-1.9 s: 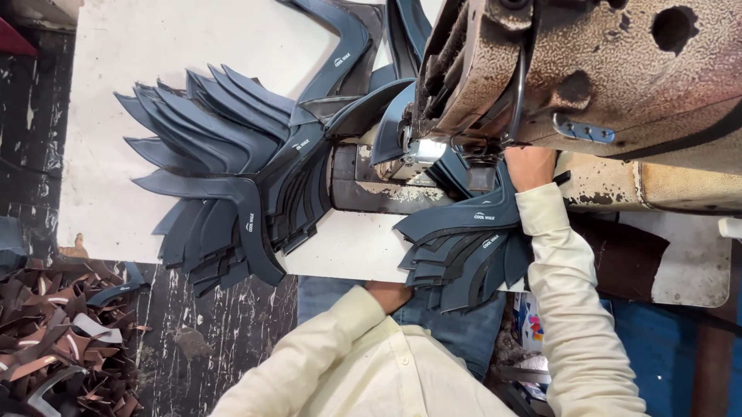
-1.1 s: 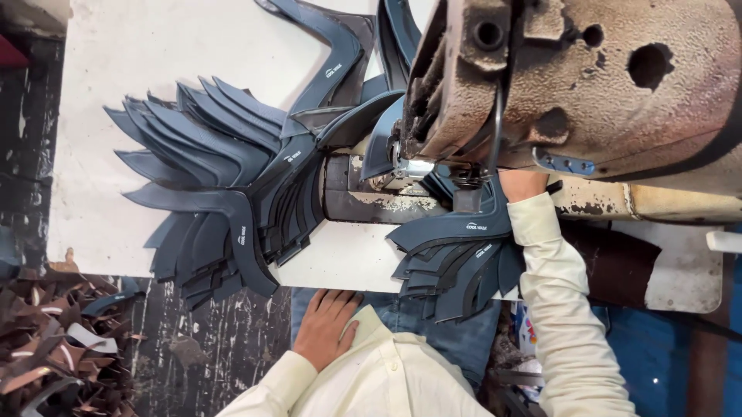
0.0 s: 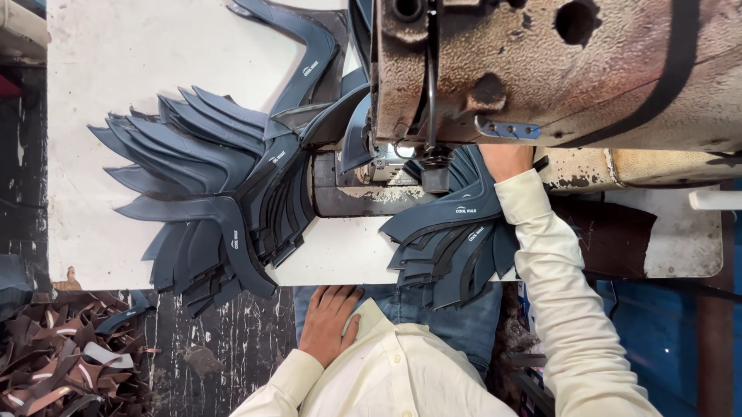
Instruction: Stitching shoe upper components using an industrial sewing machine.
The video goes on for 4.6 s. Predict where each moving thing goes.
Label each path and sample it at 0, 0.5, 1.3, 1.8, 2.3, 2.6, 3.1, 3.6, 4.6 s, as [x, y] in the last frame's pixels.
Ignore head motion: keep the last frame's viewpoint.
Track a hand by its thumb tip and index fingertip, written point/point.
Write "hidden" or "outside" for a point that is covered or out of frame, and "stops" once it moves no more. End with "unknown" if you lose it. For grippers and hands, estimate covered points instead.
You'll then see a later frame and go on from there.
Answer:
right hand: [479, 121]/[487, 118] [480, 127]/[486, 121] [476, 126]/[488, 112] [474, 128]/[485, 115] [472, 125]/[489, 106] [472, 127]/[486, 112] [473, 126]/[482, 117] [473, 126]/[481, 117] [473, 125]/[487, 102]

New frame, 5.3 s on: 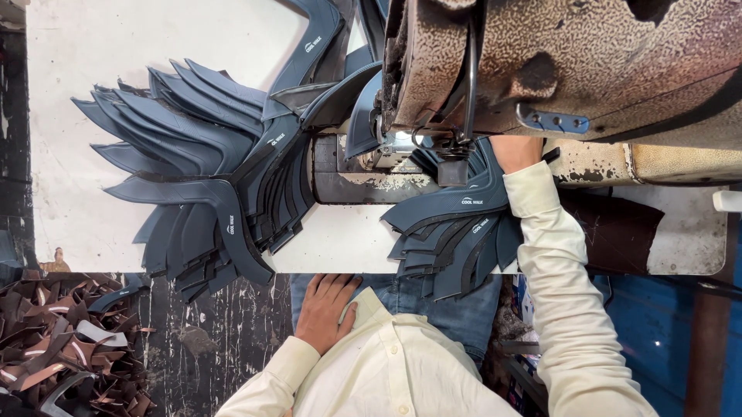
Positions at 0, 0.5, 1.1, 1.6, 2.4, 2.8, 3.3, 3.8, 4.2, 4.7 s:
blue curved shoe upper piece: [467, 200] [467, 200] [482, 196] [402, 219] [372, 252] [369, 250] [386, 207] [386, 187] [376, 169] [371, 138]
left hand: [353, 304]/[357, 277] [354, 304]/[358, 277] [415, 294]/[421, 282] [367, 243]/[368, 214] [362, 244]/[365, 215] [356, 243]/[355, 205] [374, 200]/[367, 157] [373, 166]/[363, 126] [374, 185]/[354, 137] [361, 171]/[351, 121]
right hand: [482, 107]/[501, 82] [487, 106]/[498, 87] [490, 163]/[505, 142] [392, 272]/[420, 226] [486, 116]/[491, 107] [503, 123]/[504, 115] [407, 181]/[406, 156] [395, 160]/[393, 143] [396, 155]/[395, 141] [392, 159]/[404, 160]

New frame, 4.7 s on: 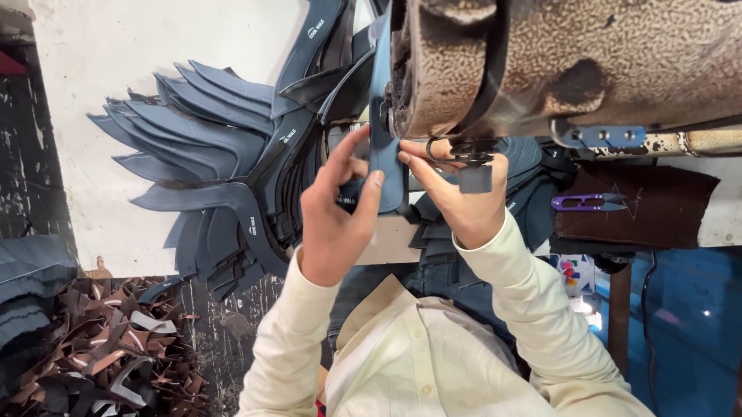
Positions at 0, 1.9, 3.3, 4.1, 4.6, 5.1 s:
blue curved shoe upper piece: [386, 133] [370, 61] [382, 106] [368, 77] stops
blue curved shoe upper piece: [522, 160] [522, 160] [522, 160] [522, 160] [522, 160] [480, 206]
left hand: [377, 178]/[362, 126] [380, 122]/[395, 86] [401, 215]/[366, 166] [353, 169]/[320, 125] [312, 199]/[243, 172] [300, 209]/[225, 175]
right hand: [410, 160]/[424, 161] [680, 236]/[685, 191] [416, 162]/[414, 145] [472, 109]/[467, 103] [509, 115]/[515, 105] [520, 140]/[539, 126]

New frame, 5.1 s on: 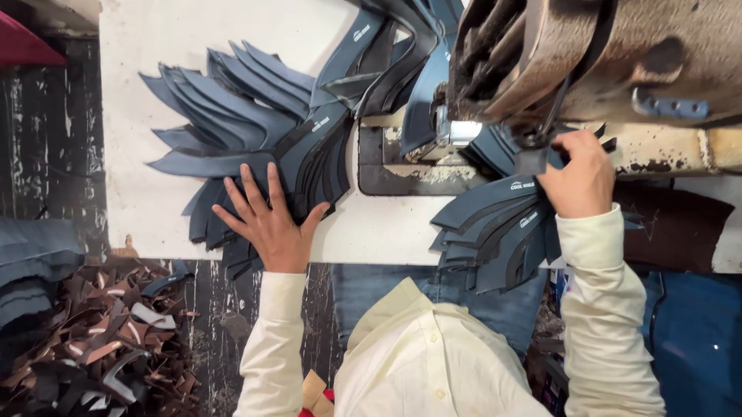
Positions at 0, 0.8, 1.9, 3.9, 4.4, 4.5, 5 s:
blue curved shoe upper piece: [514, 188] [478, 251] [470, 127] [434, 86] [423, 74] [423, 81] [444, 45]
left hand: [329, 202]/[266, 164] [445, 210]/[422, 154] [437, 222]/[417, 168] [432, 138]/[434, 114] [427, 118]/[429, 103] [430, 129]/[434, 105] [434, 123]/[448, 100]
right hand: [537, 155]/[554, 143] [470, 208]/[478, 169] [457, 166]/[461, 157] [612, 166]/[604, 165] unknown

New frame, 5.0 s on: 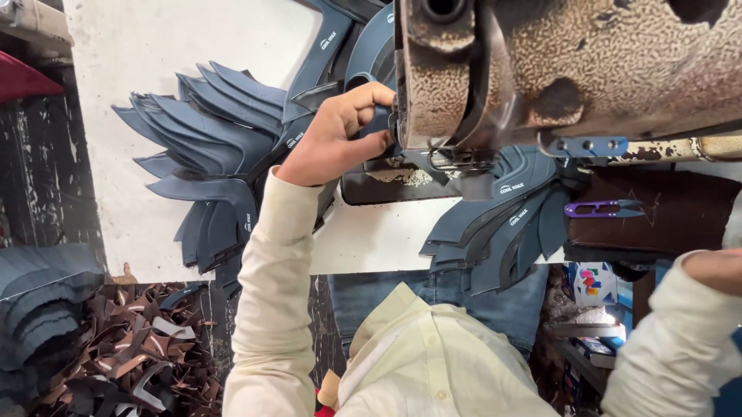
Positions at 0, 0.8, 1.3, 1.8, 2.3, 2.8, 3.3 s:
blue curved shoe upper piece: [377, 70] [390, 155] [392, 151] [381, 115] stops
blue curved shoe upper piece: [508, 189] [508, 189] [508, 189] [505, 196] [410, 229] [396, 223] [385, 182]
left hand: [392, 141]/[404, 115] [397, 172]/[388, 140] [413, 240]/[378, 191] [387, 184]/[367, 128] [410, 224]/[387, 180] [396, 194]/[381, 154] [389, 225]/[364, 171]
right hand: [671, 253]/[658, 239] [419, 177]/[418, 161] [418, 176]/[418, 163] [510, 150]/[528, 140] [439, 252]/[457, 221] [420, 183]/[416, 166] [418, 180]/[415, 165]

